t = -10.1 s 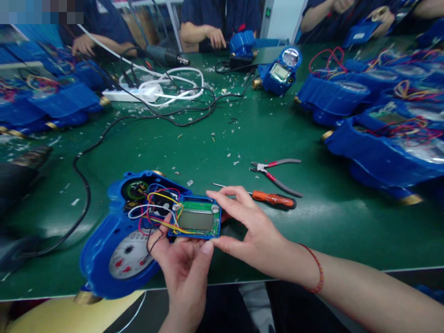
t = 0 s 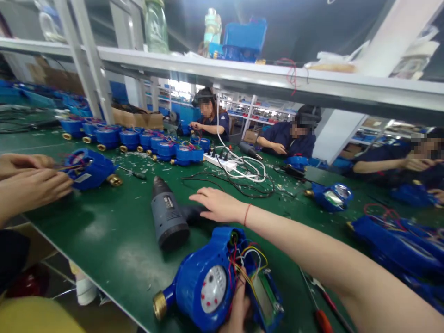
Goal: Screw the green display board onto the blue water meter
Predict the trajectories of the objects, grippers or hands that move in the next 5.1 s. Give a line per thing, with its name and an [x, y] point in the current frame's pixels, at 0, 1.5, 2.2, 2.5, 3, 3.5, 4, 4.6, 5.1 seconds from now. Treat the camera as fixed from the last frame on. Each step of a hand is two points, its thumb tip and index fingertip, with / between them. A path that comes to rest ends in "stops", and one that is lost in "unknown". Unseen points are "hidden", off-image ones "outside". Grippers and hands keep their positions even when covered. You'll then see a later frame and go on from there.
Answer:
green display board in blue holder: [266, 296] [257, 294] [257, 295] [261, 295] [259, 299] [258, 300] stops
orange-handled screwdriver: [316, 310] [324, 303] [326, 308] [339, 322] outside outside outside outside outside
left hand: [247, 291]/[242, 263] [273, 323]/[229, 258] [279, 323]/[234, 264] [281, 317]/[246, 269] [277, 326]/[244, 265] [275, 325]/[243, 259] [275, 327]/[245, 266] [272, 324]/[247, 266] [271, 326]/[248, 266]
right hand: [200, 215]/[190, 201] [343, 323]/[328, 294] [344, 327]/[330, 300] outside/[343, 326] unknown

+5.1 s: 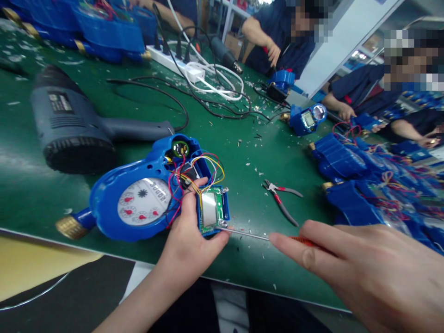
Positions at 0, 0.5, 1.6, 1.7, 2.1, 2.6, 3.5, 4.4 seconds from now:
orange-handled screwdriver: [286, 240] [289, 239] [289, 247] [288, 245] [288, 242] [286, 238] [280, 229] [280, 239]
right hand: [330, 252]/[279, 250] [330, 254]/[280, 245] [336, 265]/[292, 262] [330, 265]/[290, 263] [327, 268]/[289, 261] [320, 243]/[281, 245] [299, 236]/[268, 226] [285, 252]/[262, 227]

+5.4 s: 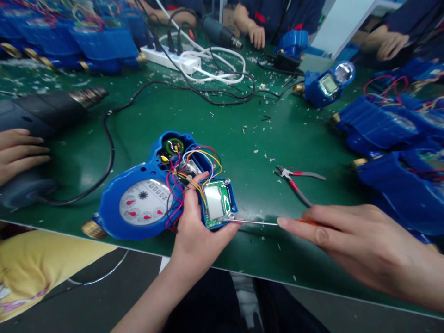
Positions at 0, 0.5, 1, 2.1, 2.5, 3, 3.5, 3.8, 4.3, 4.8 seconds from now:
orange-handled screwdriver: [294, 224] [294, 226] [295, 229] [278, 184] [259, 188] [263, 191] stops
left hand: [233, 215]/[205, 175] [232, 215]/[207, 177] [233, 213]/[207, 177] [233, 215]/[207, 172] [232, 220]/[200, 170] [225, 221]/[191, 170] [204, 229]/[193, 200] [198, 229]/[200, 223] [200, 226]/[205, 221] [199, 229]/[205, 215]
right hand: [316, 230]/[281, 222] [330, 235]/[279, 231] [337, 251]/[289, 237] [289, 201]/[273, 182] [256, 205]/[250, 201] [219, 228]/[216, 180] [219, 228]/[221, 178] [222, 224]/[222, 175] [224, 223]/[222, 177] [222, 229]/[221, 177]

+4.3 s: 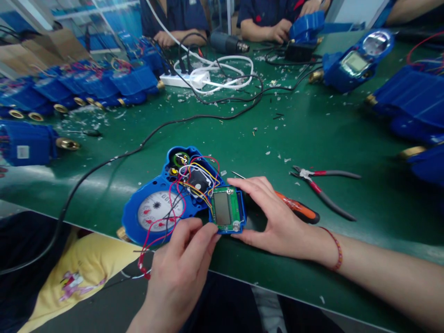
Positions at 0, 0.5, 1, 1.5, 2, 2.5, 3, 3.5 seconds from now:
left hand: [209, 232]/[214, 228] [210, 235]/[212, 222] [209, 232]/[209, 241] [210, 234]/[207, 238] [206, 234]/[214, 232] [207, 232]/[213, 236] [204, 244]/[207, 252] [211, 261]/[214, 261]
right hand: [233, 230]/[227, 184] [232, 237]/[227, 184] [232, 236]/[227, 184] [230, 243]/[226, 183] [231, 238]/[226, 185] [230, 240]/[225, 186] [231, 243]/[225, 185] [231, 244]/[225, 186]

